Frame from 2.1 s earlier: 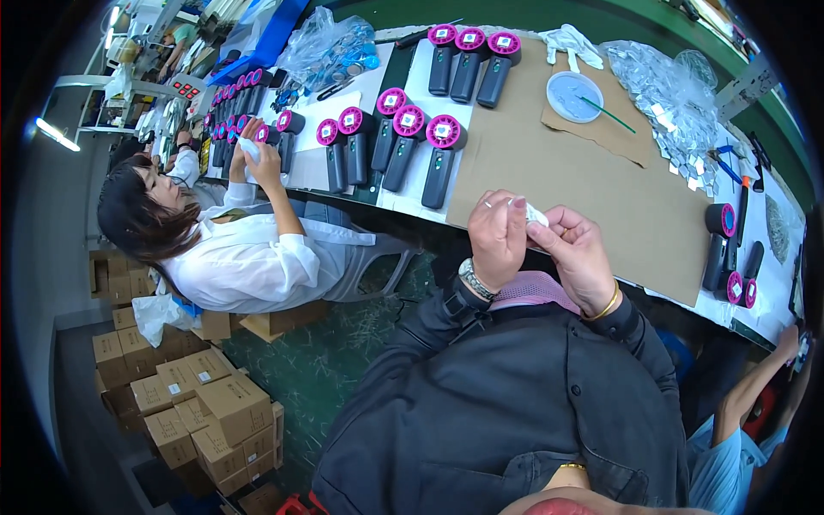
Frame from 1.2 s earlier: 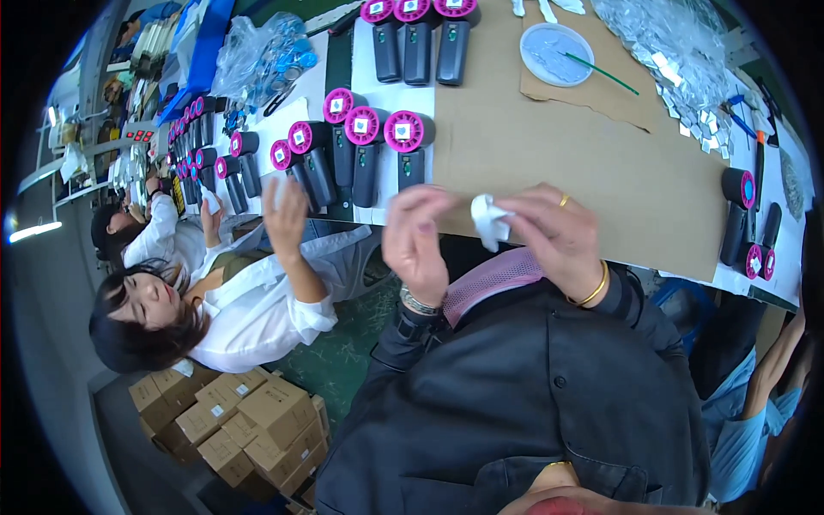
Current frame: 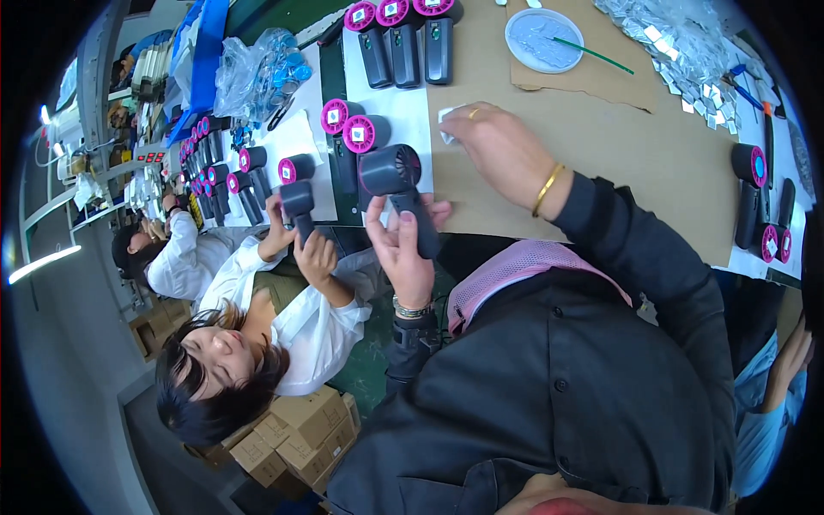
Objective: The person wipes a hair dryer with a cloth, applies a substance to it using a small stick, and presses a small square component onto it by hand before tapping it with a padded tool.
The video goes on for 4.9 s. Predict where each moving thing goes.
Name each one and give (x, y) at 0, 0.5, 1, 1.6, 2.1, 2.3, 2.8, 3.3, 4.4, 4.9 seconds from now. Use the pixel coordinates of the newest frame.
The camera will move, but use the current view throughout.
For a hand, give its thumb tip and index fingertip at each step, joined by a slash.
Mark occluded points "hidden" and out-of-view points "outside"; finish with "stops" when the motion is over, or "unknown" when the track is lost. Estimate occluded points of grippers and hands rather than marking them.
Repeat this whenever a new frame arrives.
white wiping cloth: (448, 124) (441, 120) (458, 177) (516, 197) (532, 256) (531, 300) (518, 248) (519, 210) (531, 219) (526, 220)
black and pink hair dryer: (402, 193) (427, 200) (419, 201) (411, 176) (402, 171) stops
black and pink hair dryer: (363, 139) (363, 139) (363, 139) (363, 139) (363, 139) (361, 153) (357, 175) (342, 220) (332, 252) (325, 249)
left hand: (412, 212)/(390, 188) (441, 220)/(406, 198) (433, 217)/(401, 196) (431, 188)/(377, 177) (388, 180)/(359, 178) (378, 169)/(350, 170) (375, 191)/(356, 191) (364, 229)/(337, 222) (367, 253)/(341, 238) (356, 255)/(346, 239)
right hand: (471, 141)/(457, 125) (469, 155)/(450, 132) (481, 191)/(461, 175) (532, 206)/(522, 198) (561, 266)/(539, 272) (553, 271)/(522, 270) (552, 247)/(514, 241) (544, 210)/(526, 206) (550, 223)/(534, 208) (545, 220)/(527, 207)

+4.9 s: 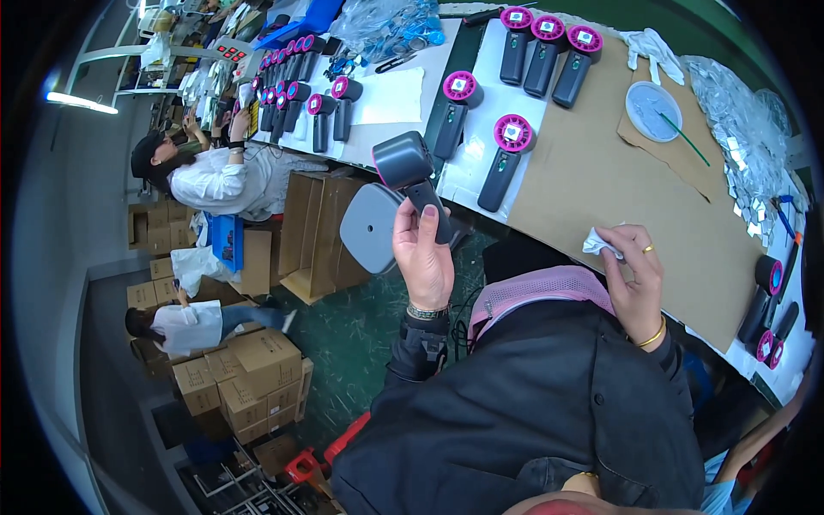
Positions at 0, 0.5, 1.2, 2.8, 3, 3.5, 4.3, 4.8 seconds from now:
white wiping cloth: (596, 243) (594, 245) (596, 239) (587, 246) (585, 245) (567, 167) (555, 217) (680, 231)
black and pink hair dryer: (416, 183) (457, 147) (478, 136) stops
black and pink hair dryer: (455, 109) (455, 109) (455, 108) (466, 185) (458, 177) (419, 115) stops
left hand: (427, 209)/(421, 193) (464, 168)/(440, 159) (455, 135)/(433, 118) (427, 197)/(430, 208) (430, 193)/(419, 196) (427, 135)/(392, 127) (520, 186)/(520, 160) (681, 225)/(666, 220)
right hand: (610, 250)/(603, 231) (607, 253)/(601, 235) (607, 249)/(602, 233) (600, 252)/(595, 244) (598, 253)/(594, 243) (579, 174)/(573, 163) (558, 223)/(556, 208) (677, 276)/(669, 248)

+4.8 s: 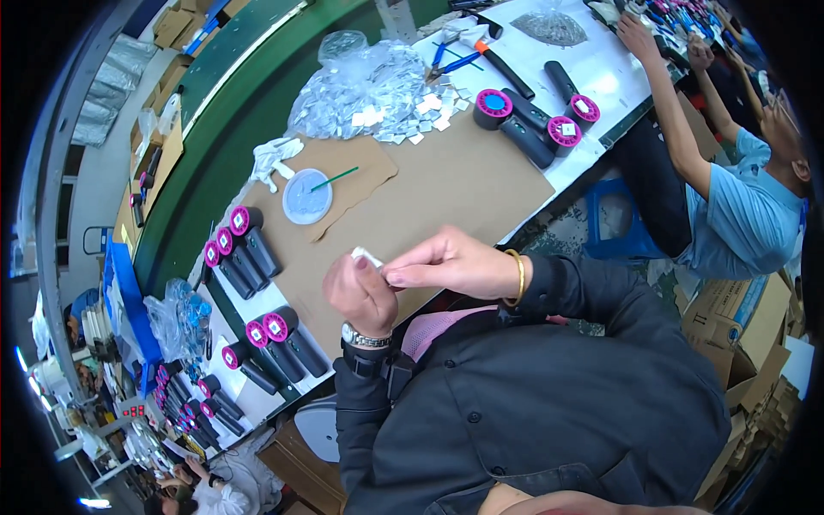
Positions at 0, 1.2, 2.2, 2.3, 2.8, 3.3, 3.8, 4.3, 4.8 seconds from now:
black and pink hair dryer with blue center: (510, 124) (480, 133) (242, 484) (245, 481) (238, 487) (238, 480) (236, 478) (217, 489) hidden
left hand: (357, 257)/(361, 259) (493, 148)/(493, 144) (246, 500)/(232, 477) (252, 499)/(233, 476) (245, 501)/(237, 474) (244, 500)/(237, 469) (240, 500)/(236, 467) (223, 504)/(221, 478) (221, 441)/(224, 429)
right hand: (397, 278)/(376, 273) (496, 158)/(502, 116) (416, 230)/(398, 205) (414, 228)/(398, 203) (415, 231)/(399, 213) (419, 227)/(406, 212) (416, 230)/(406, 219) (416, 238)/(405, 231) (436, 234)/(439, 224)

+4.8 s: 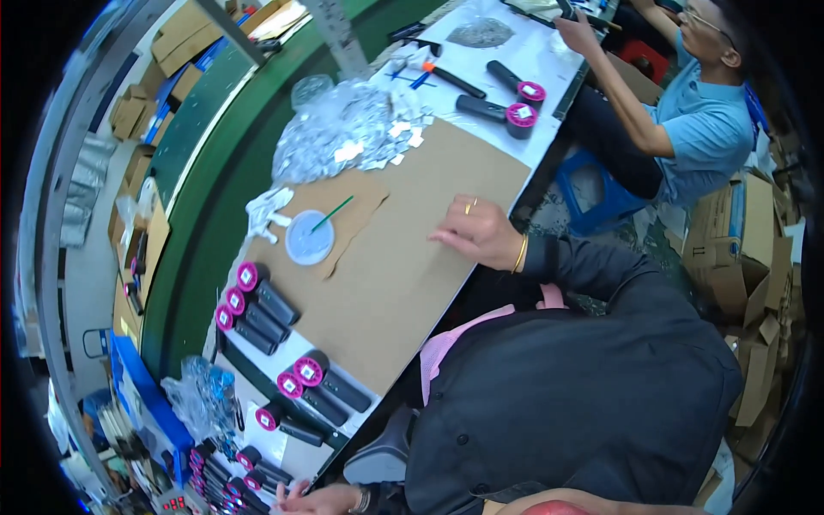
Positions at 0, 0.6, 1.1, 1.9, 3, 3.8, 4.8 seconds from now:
black and pink hair dryer: (502, 115) (502, 115) (507, 116) (368, 285) (373, 305) (413, 328) (413, 328)
black and pink hair dryer: (518, 85) (512, 86) (513, 81) (440, 232) (388, 277) stops
left hand: (279, 503)/(279, 491) (416, 241)/(406, 226) (498, 116)/(496, 117) (384, 278)/(357, 287) (384, 303)/(373, 320) (328, 347)/(345, 373) (324, 335)/(336, 348)
right hand: (439, 237)/(440, 228) (513, 97)/(519, 78) (514, 88)/(521, 67) (450, 198)/(422, 215) (408, 260)/(381, 279) (442, 249)/(443, 245) (442, 232)/(452, 221)

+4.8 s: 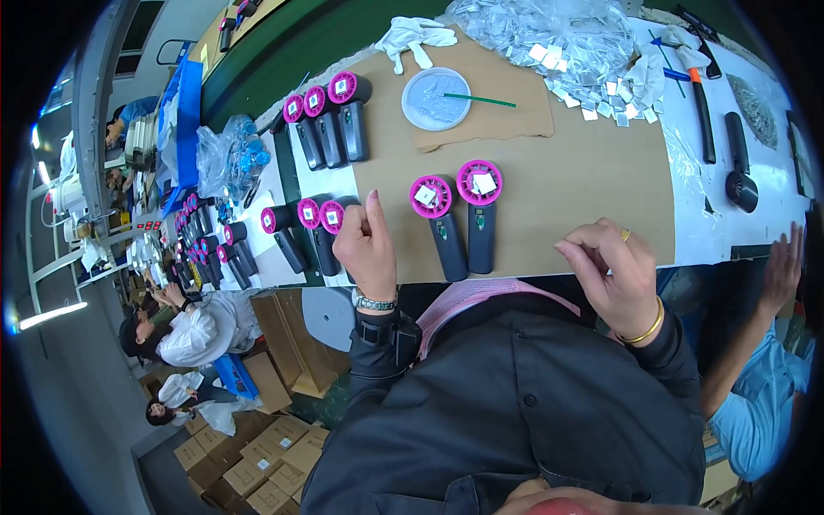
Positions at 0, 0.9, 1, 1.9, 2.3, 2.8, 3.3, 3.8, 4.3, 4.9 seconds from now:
thin green applicator stick: (482, 99) (478, 99) (479, 98) (470, 84) (462, 87) (462, 87) (473, 74) (474, 84) (481, 83) (503, 82)
small white square component: (484, 184) hidden hidden hidden (477, 184) (476, 181) (475, 186) (466, 194) stops
left hand: (373, 199)/(374, 217) (492, 207)/(496, 178) (491, 206)/(497, 179) (479, 208)/(486, 193) (480, 209)/(483, 198) (483, 206)/(484, 193) (475, 210)/(479, 192) (443, 183)/(435, 173) (401, 141)/(395, 141) (422, 124)/(416, 126)
right hand: (563, 242)/(582, 248) (504, 110)/(499, 93) (504, 107)/(503, 94) (480, 84)/(487, 78) (481, 86)/(489, 80) (486, 86)/(492, 87) (505, 80)/(505, 86) (503, 85)/(504, 90) (505, 83)/(506, 86) (521, 83)/(521, 87)

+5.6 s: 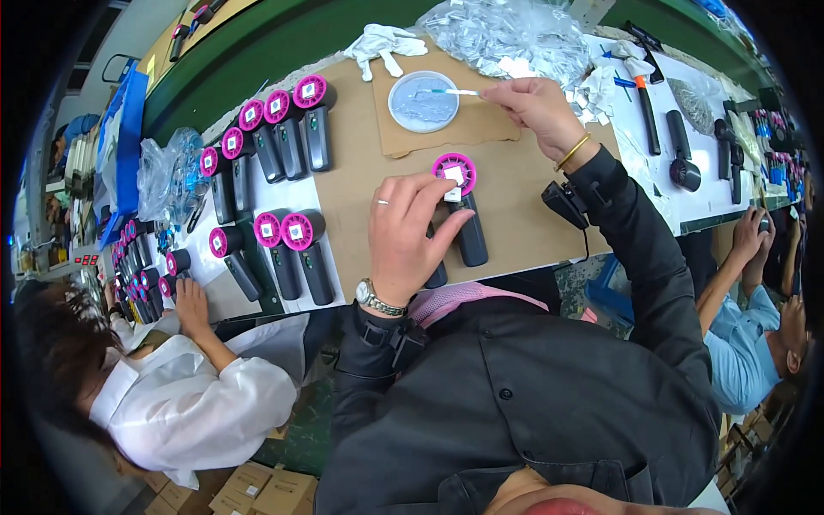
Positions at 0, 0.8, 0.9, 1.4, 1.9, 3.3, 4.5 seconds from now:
thin green applicator stick: (461, 93) (463, 88) (463, 92) (457, 98) (457, 84) (467, 103) (481, 81)
right hand: (485, 91)/(484, 96) (486, 88)/(484, 93) (486, 89)/(484, 92) (478, 96)/(481, 98) (481, 86)/(477, 92) (487, 101)/(491, 102) (520, 89)/(508, 93)

